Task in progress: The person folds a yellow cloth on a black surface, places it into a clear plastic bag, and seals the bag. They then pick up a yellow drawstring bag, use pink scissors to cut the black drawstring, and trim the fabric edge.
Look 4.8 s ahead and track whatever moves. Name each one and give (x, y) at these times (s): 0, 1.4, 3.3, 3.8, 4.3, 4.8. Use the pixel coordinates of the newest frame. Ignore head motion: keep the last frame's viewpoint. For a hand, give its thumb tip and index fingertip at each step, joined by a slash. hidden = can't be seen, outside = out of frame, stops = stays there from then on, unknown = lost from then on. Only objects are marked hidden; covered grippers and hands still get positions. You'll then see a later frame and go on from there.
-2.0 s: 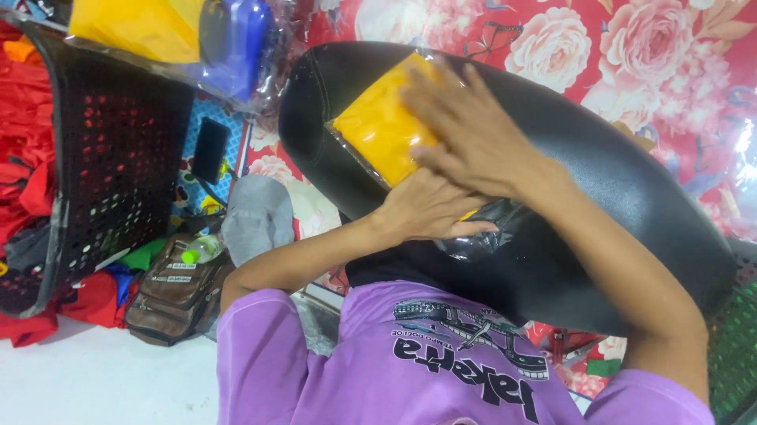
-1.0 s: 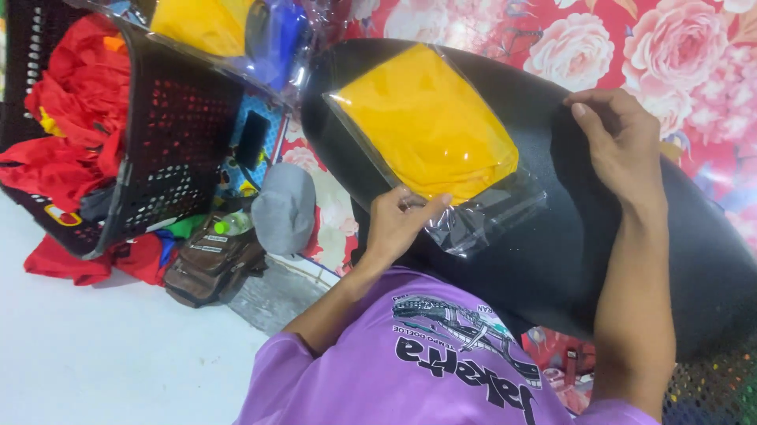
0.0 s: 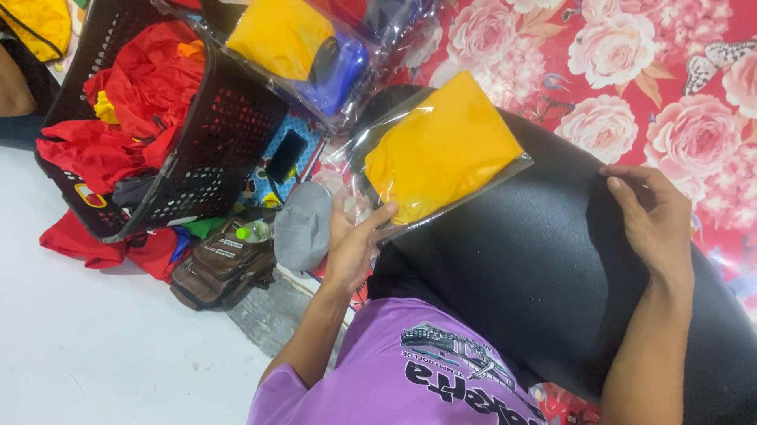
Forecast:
folded yellow cloth in clear plastic bag: (438, 153) (287, 7) hidden hidden outside outside
left hand: (392, 204)/(359, 175) outside unknown
right hand: (613, 180)/(609, 172) (622, 176)/(621, 173) (618, 158)/(620, 160) (621, 159)/(624, 157) (643, 179)/(642, 179) outside

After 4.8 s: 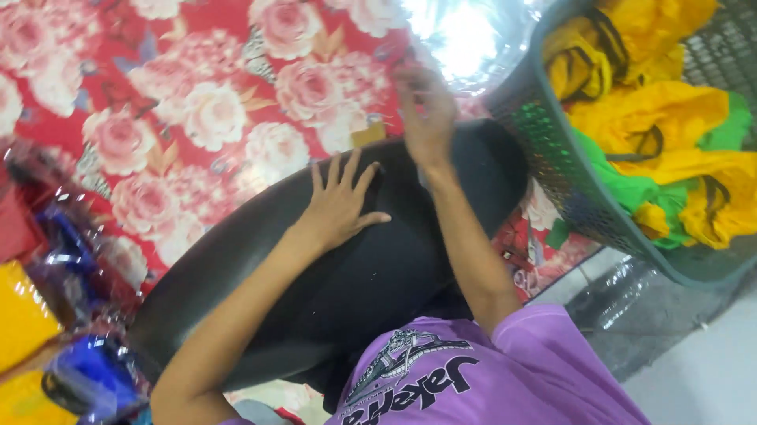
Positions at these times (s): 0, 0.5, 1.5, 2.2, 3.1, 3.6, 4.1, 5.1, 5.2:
yellow fabric bag with black trim: (633, 116) (633, 116) (610, 126) (652, 94) (378, 46) outside (85, 189) (153, 168) (162, 172)
left hand: (386, 212)/(371, 162) (382, 211)/(364, 158) (388, 210)/(370, 158) (386, 212)/(367, 159) (290, 135)/(255, 99) outside/(38, 144) (151, 137)/(126, 105) (49, 156)/(58, 151) (53, 155)/(56, 150)
right hand: (402, 84)/(398, 77) (634, 39)/(634, 20) (607, 112)/(601, 108) (719, 47)/(702, 63) outside/(416, 5) (58, 101)/(52, 87) (160, 147)/(142, 135) (187, 104)/(183, 101) (187, 104)/(181, 100)

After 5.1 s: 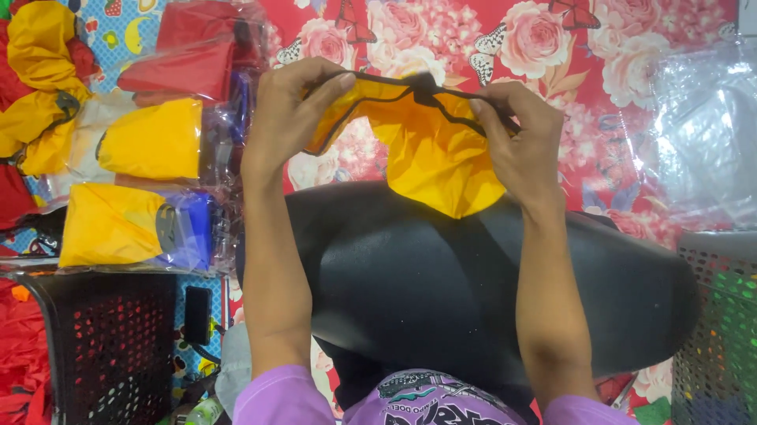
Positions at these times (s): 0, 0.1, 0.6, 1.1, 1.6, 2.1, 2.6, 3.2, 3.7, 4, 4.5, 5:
yellow fabric bag with black trim: (426, 142) (429, 149) (423, 174) (432, 180) (450, 163) (458, 168) (452, 164) (430, 102) (399, 107) (414, 103) (433, 149) (430, 155)
left hand: (350, 77)/(353, 74) (352, 77)/(352, 72) (366, 89)/(360, 87) (392, 94)/(386, 90) (449, 142)/(450, 122) (455, 130)/(456, 122) (366, 63)/(354, 62) (443, 117)/(429, 95) (382, 72)/(391, 62) (392, 82)/(405, 85) (422, 120)/(435, 119) (438, 140)/(439, 117)
right hand: (478, 100)/(474, 94) (476, 99)/(474, 93) (434, 171)/(420, 152) (445, 133)/(443, 151) (475, 105)/(465, 129) (477, 104)/(467, 129) (481, 102)/(466, 111) (464, 107)/(450, 118) (431, 121)/(439, 106) (447, 115)/(492, 78) (462, 114)/(450, 114) (465, 117)/(453, 121)

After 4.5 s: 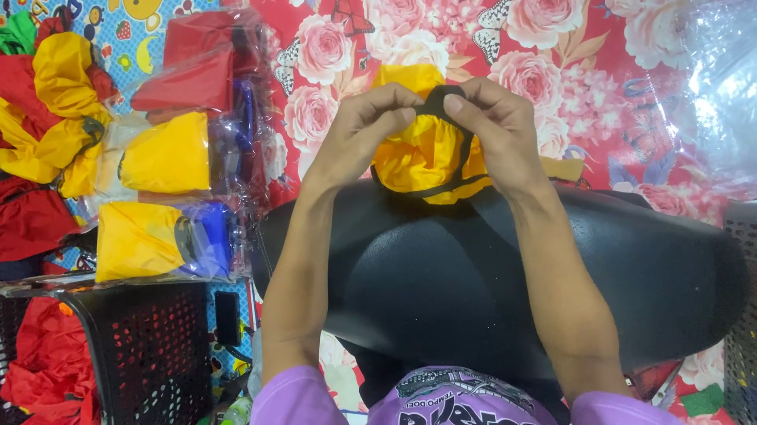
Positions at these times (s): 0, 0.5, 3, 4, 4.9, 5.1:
yellow fabric bag with black trim: (426, 139) (422, 146) (419, 182) (380, 168) (357, 121) (412, 103)
pink-handled scissors: hidden hidden (641, 400) outside (454, 91) (492, 84)
left hand: (410, 110)/(426, 108) (428, 130)/(427, 105) (414, 129)/(414, 118) (363, 116)/(360, 91) (403, 111)/(377, 102) (433, 125)/(409, 81)
right hand: (453, 99)/(442, 100) (456, 102)/(445, 107) (638, 409)/(622, 424) outside (419, 129)/(417, 91) (457, 126)/(446, 91)

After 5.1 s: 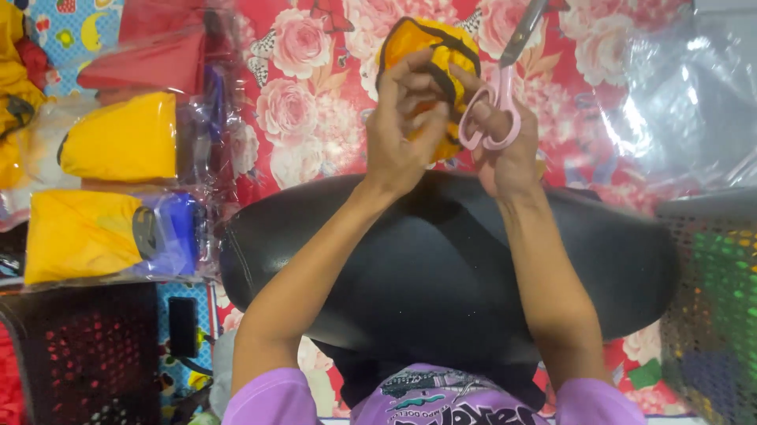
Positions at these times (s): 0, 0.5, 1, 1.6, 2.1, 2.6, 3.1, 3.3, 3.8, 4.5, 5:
yellow fabric bag with black trim: (428, 83) (445, 116) (434, 134) (443, 135) (440, 121) (377, 125) (344, 149) (344, 151) (345, 152) (345, 150) (339, 150)
pink-handled scissors: (505, 68) (503, 79) (493, 87) (501, 94) (544, 79) (458, 115) (432, 135) (428, 137) (428, 136) (436, 136) (431, 139)
left hand: (448, 105)/(429, 59) (428, 96)/(441, 77) (434, 120)/(428, 99) (434, 133)/(434, 118) (429, 110)/(431, 94) (366, 78)/(368, 62) (346, 110)/(349, 97) (346, 113)/(351, 101) (347, 113)/(350, 101) (347, 113)/(344, 105) (351, 120)/(346, 112)
right hand: (473, 106)/(456, 76) (465, 116)/(462, 92) (452, 122)/(457, 108) (459, 126)/(465, 116) (476, 116)/(487, 101) (447, 170)/(486, 150) (434, 180)/(457, 159) (430, 181)/(453, 159) (430, 181)/(454, 163) (437, 185)/(463, 167) (440, 184)/(451, 163)

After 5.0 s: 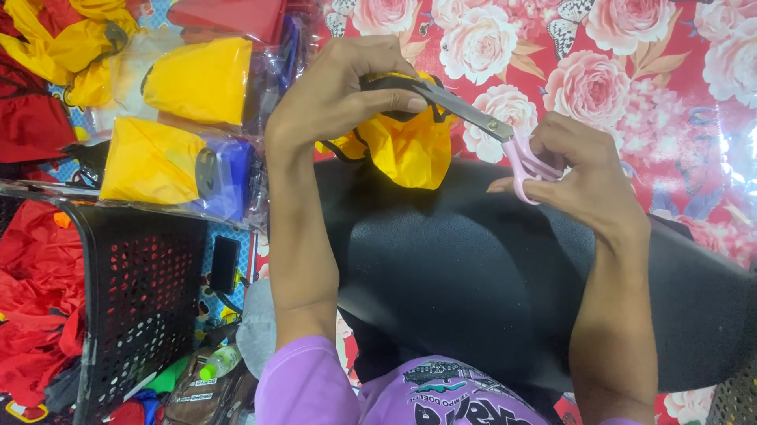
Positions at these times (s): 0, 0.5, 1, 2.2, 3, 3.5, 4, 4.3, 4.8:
yellow fabric bag with black trim: (402, 130) (399, 131) (402, 132) (400, 133) (410, 129) (415, 126) (421, 124) (425, 124) (427, 119)
pink-handled scissors: (504, 133) (502, 133) (503, 129) (499, 134) (504, 131) (506, 124) (504, 128) (503, 128) (540, 103)
left hand: (422, 99)/(418, 89) (420, 98)/(416, 90) (421, 96)/(411, 89) (420, 102)/(413, 95) (418, 88)/(414, 80) (420, 83)/(420, 71) (415, 76)/(419, 63) (417, 76)/(421, 62) (421, 80)/(425, 60)
right hand: (502, 185)/(521, 164) (501, 183)/(516, 156) (499, 177)/(520, 155) (500, 181)/(528, 165) (499, 184)/(528, 163) (498, 176)/(529, 160) (497, 180)/(528, 163) (498, 180)/(529, 163) (509, 162)/(546, 158)

